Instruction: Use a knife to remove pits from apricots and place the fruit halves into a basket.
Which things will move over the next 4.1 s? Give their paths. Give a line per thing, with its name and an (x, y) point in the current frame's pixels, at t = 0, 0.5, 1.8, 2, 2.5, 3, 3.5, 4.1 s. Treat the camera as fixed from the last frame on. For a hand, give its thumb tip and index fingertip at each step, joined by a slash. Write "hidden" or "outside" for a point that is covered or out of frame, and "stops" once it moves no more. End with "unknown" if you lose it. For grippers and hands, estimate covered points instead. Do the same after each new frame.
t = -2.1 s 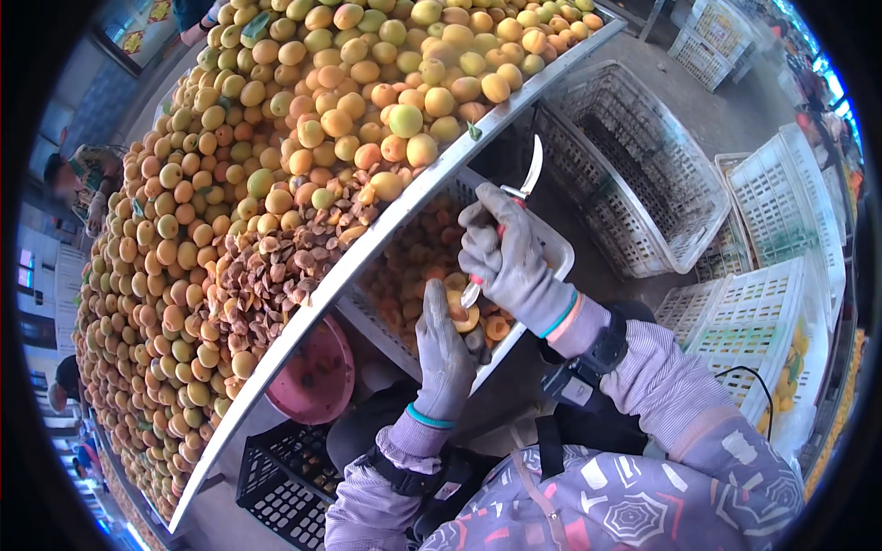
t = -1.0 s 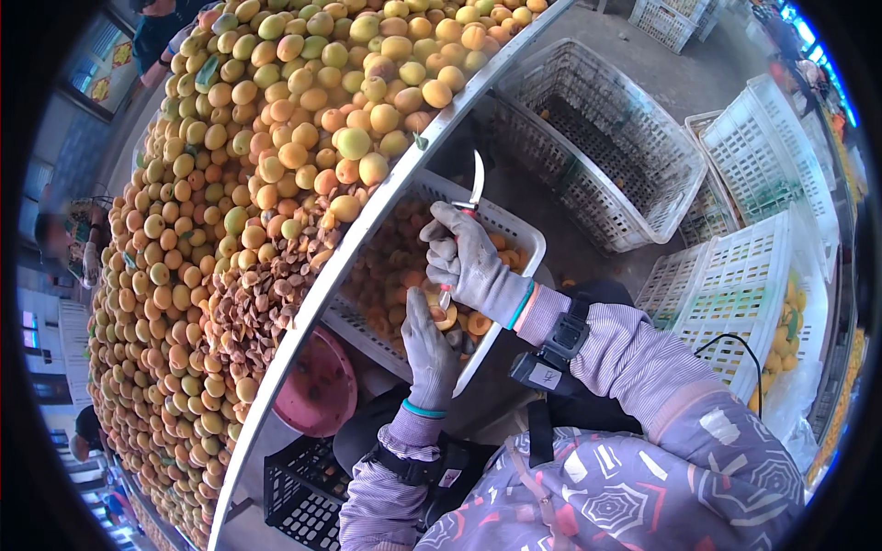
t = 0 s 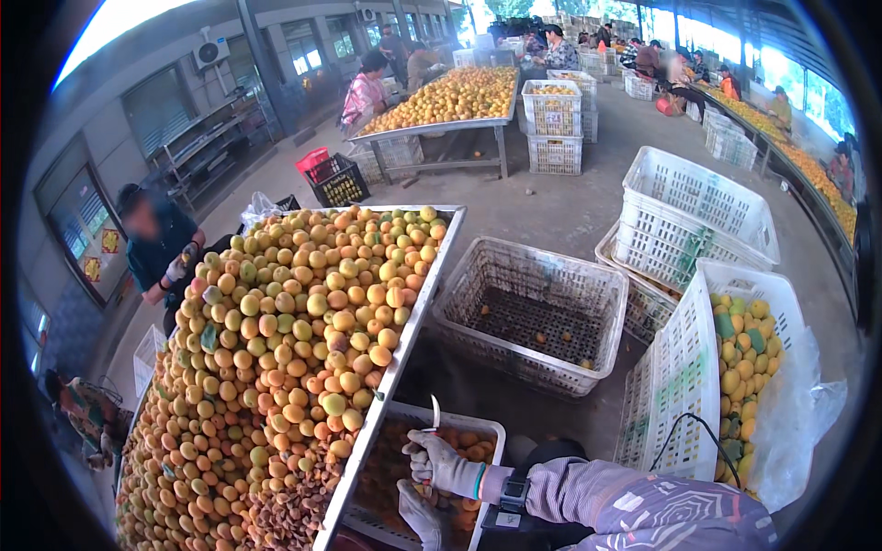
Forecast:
small yellow-orange apricot: hidden hidden (274, 480) (268, 479) (248, 489) hidden hidden hidden
left hand: (405, 483)/(423, 490) (420, 482)/(407, 473) (258, 466)/(266, 464) (279, 469)/(260, 459) (245, 477)/(238, 468) (336, 468)/(329, 461) (305, 432)/(288, 414) (278, 405)/(267, 394)
right hand: (409, 431)/(408, 450) (411, 427)/(406, 443) (410, 419)/(411, 441) (407, 426)/(410, 447) (401, 437)/(405, 459) (401, 439)/(406, 461) stops

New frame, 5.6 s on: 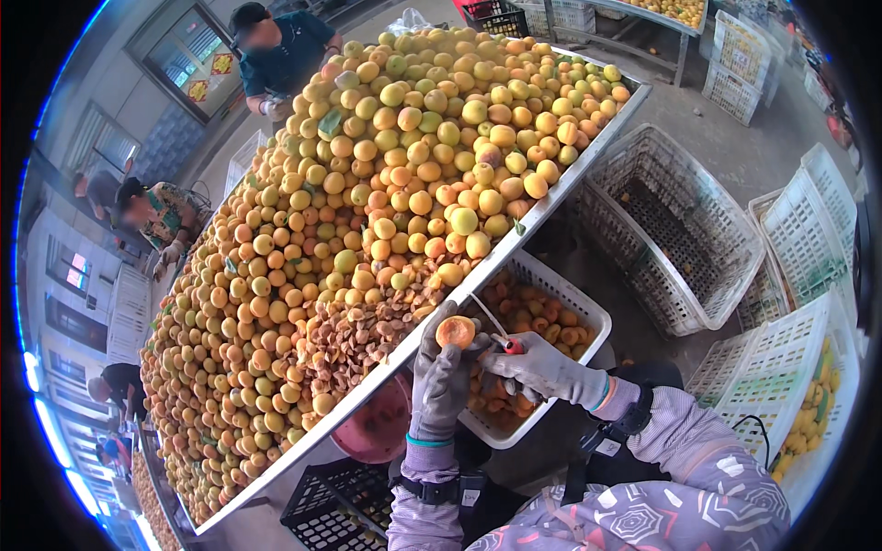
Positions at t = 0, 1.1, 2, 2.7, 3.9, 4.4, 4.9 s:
red-handled curved knife: (511, 344) (498, 364) (500, 367) (513, 360) (524, 339) (497, 356) (494, 354)
ripe orange apricot: (455, 333) (448, 341) (464, 346) (471, 344) (478, 334) stops
left hand: (450, 348)/(452, 312) (419, 336)/(464, 322) (436, 337)/(472, 331) (480, 348)/(469, 322) (480, 333)/(473, 312) (482, 342)/(482, 333) (485, 337)/(485, 335)
right hand: (485, 360)/(491, 371) (476, 381)/(491, 389) (480, 387)/(483, 390) (496, 387)/(492, 377) (509, 366)/(509, 364) (487, 370)/(483, 368) (482, 375)/(480, 373)

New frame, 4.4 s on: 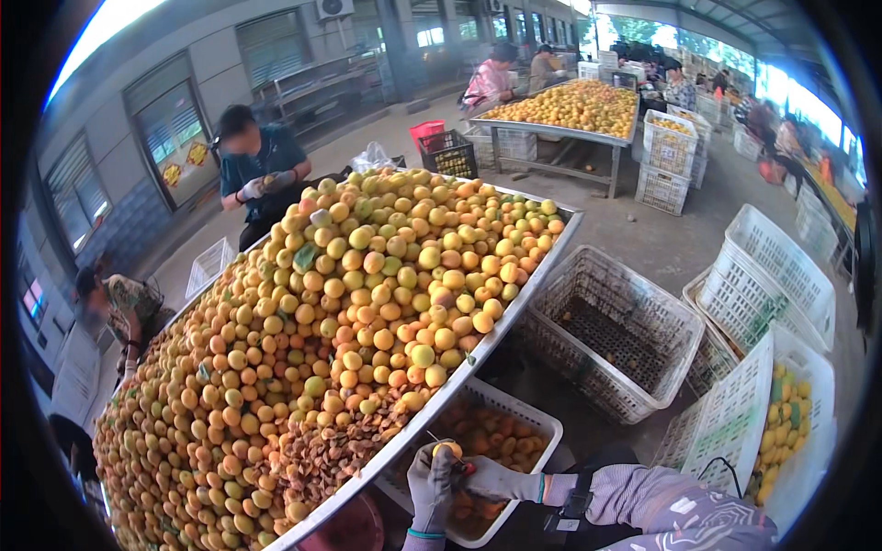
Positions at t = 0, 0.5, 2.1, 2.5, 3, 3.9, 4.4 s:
red-handled curved knife: (463, 466) (460, 463) (460, 468) (460, 469) (478, 453) (477, 446) (499, 409)
left hand: (450, 451)/(449, 444) (452, 447)/(451, 447) (437, 450)/(451, 444) (426, 452)/(440, 446) (409, 450)/(436, 436) (443, 451)/(456, 449) (446, 449)/(459, 441)
right hand: (455, 479)/(450, 478) (451, 482)/(449, 480) (450, 491)/(448, 502) (442, 483)/(450, 491) (460, 472)/(458, 486) (457, 453)/(460, 448) (480, 419)/(467, 431)

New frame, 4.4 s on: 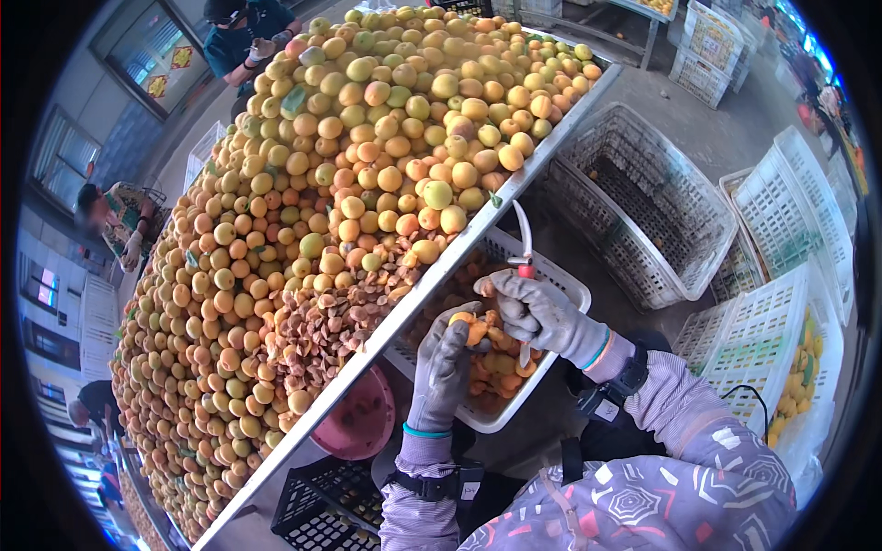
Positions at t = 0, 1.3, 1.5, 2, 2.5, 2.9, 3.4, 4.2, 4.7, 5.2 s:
red-handled curved knife: (525, 271) (497, 269) (510, 305) (496, 335) (508, 332) (507, 334) (506, 334) (492, 326) (494, 339) (493, 344)
yellow apricot: hidden hidden hidden hidden hidden hidden (254, 255) (389, 314) (439, 319) (447, 330)
left hand: (460, 323)/(474, 311) (426, 320)/(424, 303) (348, 316)/(346, 301) (276, 274)/(263, 275) (277, 267)/(253, 278) (285, 270)/(264, 265) (290, 254)/(264, 249) (393, 325)/(374, 281) (446, 342)/(419, 294) (448, 353)/(440, 299)
right hand: (501, 283)/(485, 298) (470, 281)/(461, 292) (484, 316)/(480, 330) (481, 348)/(477, 361) (485, 347)/(484, 365) (484, 347)/(484, 365) (487, 348)/(483, 363) (472, 338)/(471, 348) (472, 357)/(477, 360) (476, 369)/(489, 376)

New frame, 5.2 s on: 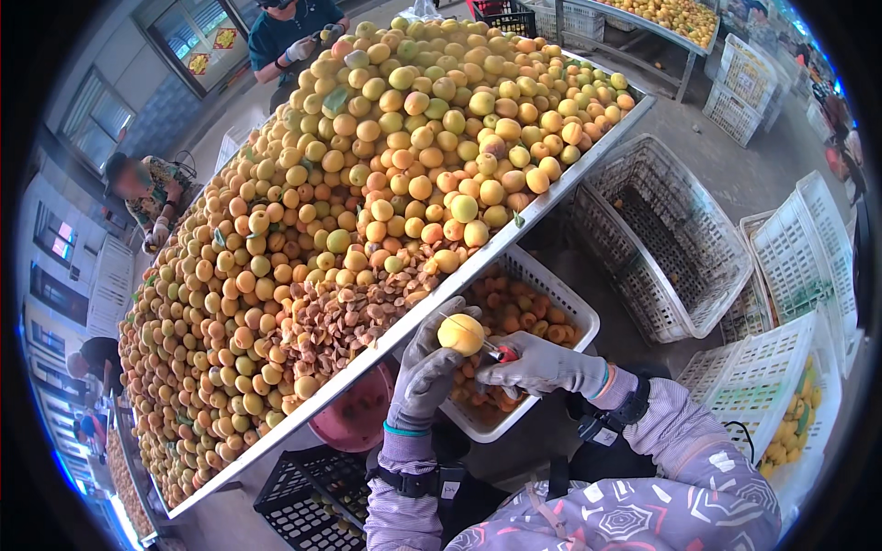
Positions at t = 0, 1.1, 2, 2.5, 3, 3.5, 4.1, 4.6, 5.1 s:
red-handled curved knife: (502, 354) (498, 355) (536, 339) (524, 337) (526, 338) (530, 336) (529, 331) (540, 328) (522, 341)
yellow apricot: (460, 335) (467, 335) (489, 325) (481, 319) (484, 319) (491, 319) (486, 315) (490, 318) (471, 312)
left hand: (458, 356)/(458, 305) (477, 349)/(468, 309) (499, 335)/(494, 297) (487, 327)/(491, 299) (484, 320)/(492, 298) (497, 322)/(496, 298) (491, 317)/(495, 297) (499, 320)/(498, 296) (477, 317)/(484, 293)
right hand: (482, 376)/(494, 384) (480, 376)/(473, 386) (527, 382)/(524, 378) (508, 361)/(514, 367) (506, 358)/(512, 364) (513, 358)/(520, 365) (511, 348)/(518, 359) (517, 352)/(522, 359) (506, 357)/(511, 361)

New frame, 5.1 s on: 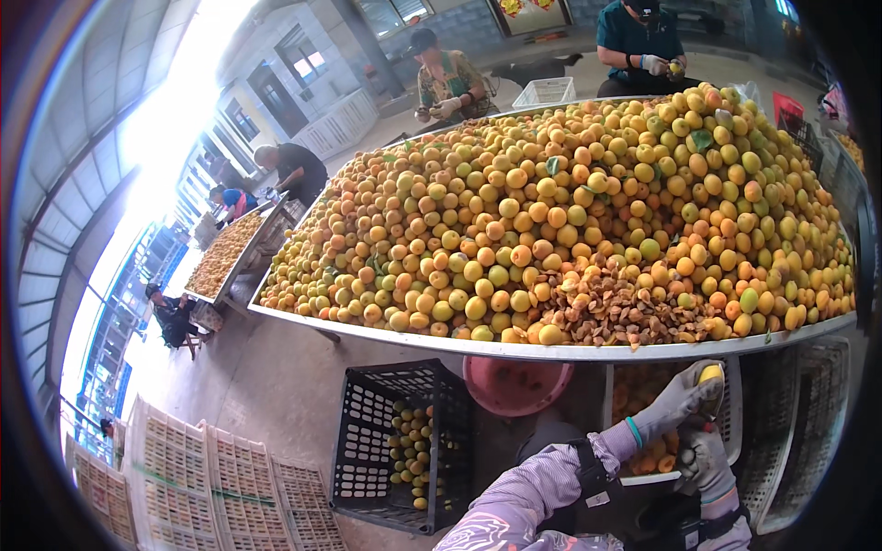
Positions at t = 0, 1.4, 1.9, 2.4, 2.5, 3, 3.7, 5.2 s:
yellow apricot: (711, 376) (721, 388) (717, 391) (716, 394) stops
left hand: (719, 382)/(723, 370) (731, 397)/(732, 387) (728, 398)/(729, 392) (728, 397)/(726, 393) (726, 395)/(724, 389) (727, 398)/(724, 395) (725, 395)/(720, 401) (719, 395)/(719, 392)
right hand: (689, 429)/(690, 434) (701, 437)/(698, 441) (705, 435)/(700, 444) (696, 440)/(690, 443) (695, 440)/(689, 442) (692, 440)/(690, 449) (695, 444)/(688, 453) (687, 435)/(676, 439)

